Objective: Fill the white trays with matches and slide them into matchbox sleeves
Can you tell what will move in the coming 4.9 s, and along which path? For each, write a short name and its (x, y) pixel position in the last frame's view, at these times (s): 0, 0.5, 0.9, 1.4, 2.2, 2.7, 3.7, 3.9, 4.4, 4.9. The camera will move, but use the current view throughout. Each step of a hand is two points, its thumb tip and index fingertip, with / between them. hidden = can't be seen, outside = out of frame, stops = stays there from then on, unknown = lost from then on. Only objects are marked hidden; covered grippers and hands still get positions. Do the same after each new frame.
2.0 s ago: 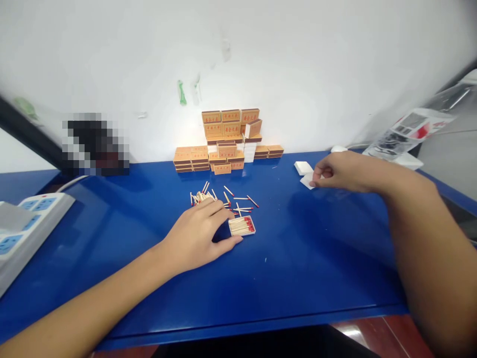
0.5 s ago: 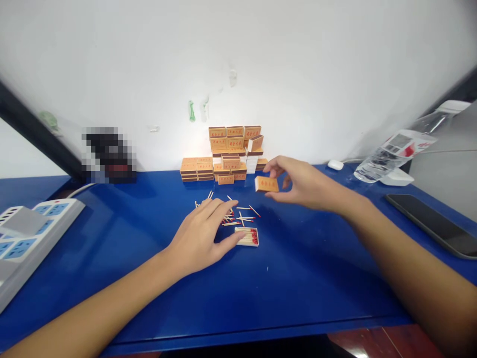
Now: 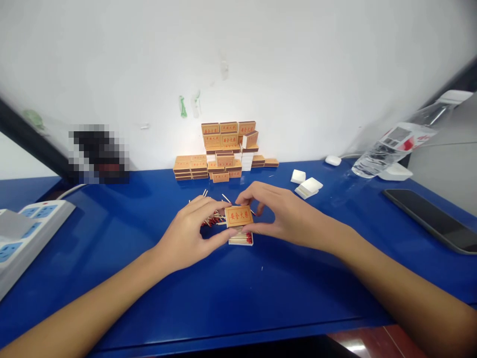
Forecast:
white tray full of matches: (241, 238) (243, 233) (251, 203) (249, 197) hidden hidden hidden hidden hidden hidden
orange matchbox sleeve: (238, 215) (226, 198) (226, 201) (230, 200) (231, 197) (195, 154) (199, 154) stops
white matchbox tray: (313, 185) (313, 185) (313, 185) (313, 185) (313, 185) (313, 185) (315, 186) (307, 186) (243, 231) (240, 237)
left hand: (235, 229)/(234, 208) (221, 210)/(219, 192) (219, 210)/(220, 191) (222, 212)/(222, 192) (222, 208)/(220, 188) (190, 161)/(187, 156) (207, 201)/(207, 198) (209, 203)/(211, 200) (240, 247)/(234, 226) (250, 258)/(231, 234)
right hand: (243, 231)/(239, 209) (253, 242)/(254, 230) (260, 212)/(253, 198) (253, 209)/(248, 193) (235, 232)/(235, 179) (254, 201)/(245, 186) (303, 180)/(308, 180) (307, 191)/(313, 189) (249, 234)/(257, 241) (246, 219)/(249, 221)

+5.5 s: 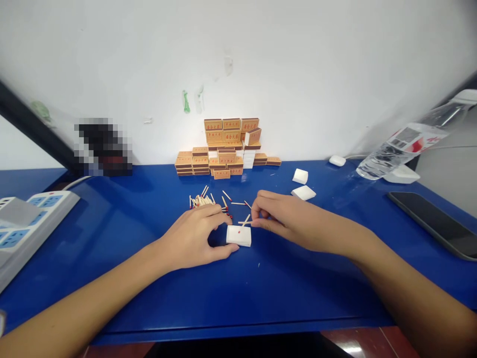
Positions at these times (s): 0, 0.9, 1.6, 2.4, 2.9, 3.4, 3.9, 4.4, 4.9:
red-tipped match: hidden hidden (224, 219) (224, 219) (224, 219) (228, 217) (234, 224) (237, 232) hidden
left hand: (236, 246)/(232, 229) (239, 225)/(242, 227) (222, 202)/(219, 207) (231, 208)/(228, 215) (233, 235)/(233, 213) (233, 251)/(230, 237) (232, 253)/(230, 238) (231, 243)/(227, 230) (231, 243)/(230, 229)
right hand: (254, 220)/(260, 225) (242, 233)/(248, 234) (245, 236)/(249, 241) (241, 224)/(240, 222) (244, 235)/(245, 238) (236, 217)/(234, 218) (240, 222)/(243, 225) (244, 226)/(247, 230) (251, 206)/(257, 209)

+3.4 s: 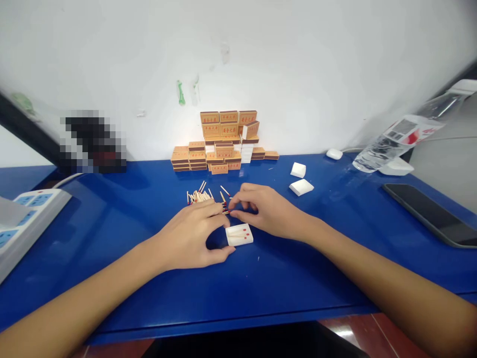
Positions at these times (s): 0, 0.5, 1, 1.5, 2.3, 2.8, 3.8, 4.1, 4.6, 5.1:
red-tipped match: (227, 212) (233, 219) (236, 226) hidden hidden hidden hidden hidden hidden hidden
red-tipped match: hidden hidden hidden (245, 199) (237, 229) hidden hidden hidden hidden hidden
red-tipped match: (235, 198) (235, 198) (235, 198) (235, 198) (235, 198) (235, 198) (236, 212) hidden hidden hidden
red-tipped match: (224, 190) (224, 190) (224, 190) (224, 190) (224, 190) (224, 190) (224, 190) (224, 190) (223, 192) (235, 197)
left hand: (232, 246)/(229, 232) (231, 248)/(228, 233) (229, 237)/(225, 225) (230, 238)/(229, 224) (229, 236)/(226, 229) (231, 244)/(229, 230) (229, 237)/(225, 226) (230, 240)/(227, 227) stops
right hand: (235, 212)/(233, 213) (238, 217)/(241, 219) (243, 221)/(246, 224) (250, 201)/(256, 203) (235, 233)/(239, 236) (236, 201)/(240, 206) (244, 214)/(248, 217) (233, 193)/(237, 198) (229, 194)/(235, 199) (242, 227)/(249, 230)

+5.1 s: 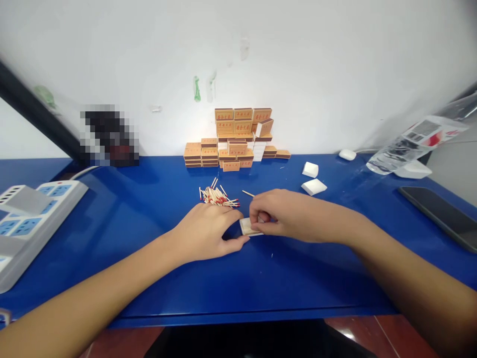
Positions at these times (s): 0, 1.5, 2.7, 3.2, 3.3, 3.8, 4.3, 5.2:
white matchbox tray: (251, 227) (252, 228) (251, 225) (253, 227) (255, 228) (253, 226) (259, 240) (253, 228)
red-tipped match: (247, 193) (247, 193) (247, 193) (247, 193) (250, 193) (255, 221) hidden hidden
left hand: (245, 237)/(240, 225) (245, 236)/(241, 223) (244, 235)/(239, 223) (244, 236)/(240, 223) (245, 238)/(241, 224) (243, 235)/(237, 223) (247, 250)/(238, 239) (242, 238)/(236, 227)
right hand: (256, 222)/(264, 226) (255, 229)/(258, 231) (259, 225)/(262, 231) (257, 212)/(261, 215) (257, 199)/(260, 200) (261, 217)/(266, 219) (235, 203)/(236, 203) (254, 217)/(257, 220)

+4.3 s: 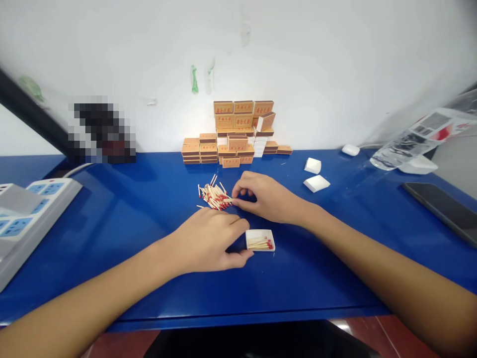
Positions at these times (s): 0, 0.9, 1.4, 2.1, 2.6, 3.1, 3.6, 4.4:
white matchbox tray: (260, 240) (254, 227) (249, 218) (262, 243) (256, 232) (252, 224) stops
small bunch of matches: hidden hidden hidden (217, 191) (237, 190) (250, 223) (251, 227) hidden
left hand: (248, 250)/(238, 238) (243, 237)/(236, 226) (241, 229)/(234, 218) (249, 252)/(241, 241) (245, 241)/(239, 228) (242, 234)/(238, 222) (243, 234)/(238, 223) (243, 233)/(242, 219)
right hand: (235, 201)/(236, 201) (255, 216)/(259, 219) (251, 209)/(256, 211) (217, 192)/(233, 197) (241, 195)/(250, 197) (256, 227)/(264, 227) (261, 225)/(269, 230) (271, 214)/(264, 214)

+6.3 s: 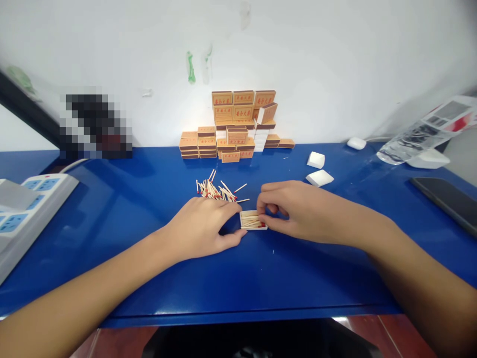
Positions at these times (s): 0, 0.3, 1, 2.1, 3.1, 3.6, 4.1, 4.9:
white matchbox tray: (253, 220) (254, 221) (253, 220) (254, 220) (257, 230) (256, 223) (256, 222) (253, 224)
red-tipped match: (243, 200) (243, 200) (243, 200) (243, 200) (242, 201) (255, 208) hidden hidden
red-tipped match: (241, 187) (241, 187) (241, 187) (241, 187) (241, 187) (241, 187) (241, 187) (250, 222)
left hand: (242, 230)/(239, 217) (241, 230)/(239, 217) (242, 231)/(239, 218) (241, 228)/(238, 215) (245, 240)/(240, 225) (256, 251)/(243, 239) (247, 232)/(239, 210) (246, 233)/(241, 216)
right hand: (265, 217)/(269, 221) (269, 218)/(271, 220) (266, 217)/(269, 219) (262, 216)/(265, 221) (251, 199)/(253, 203) (266, 210)/(270, 212) (259, 204)/(260, 207) (259, 223)/(267, 227)

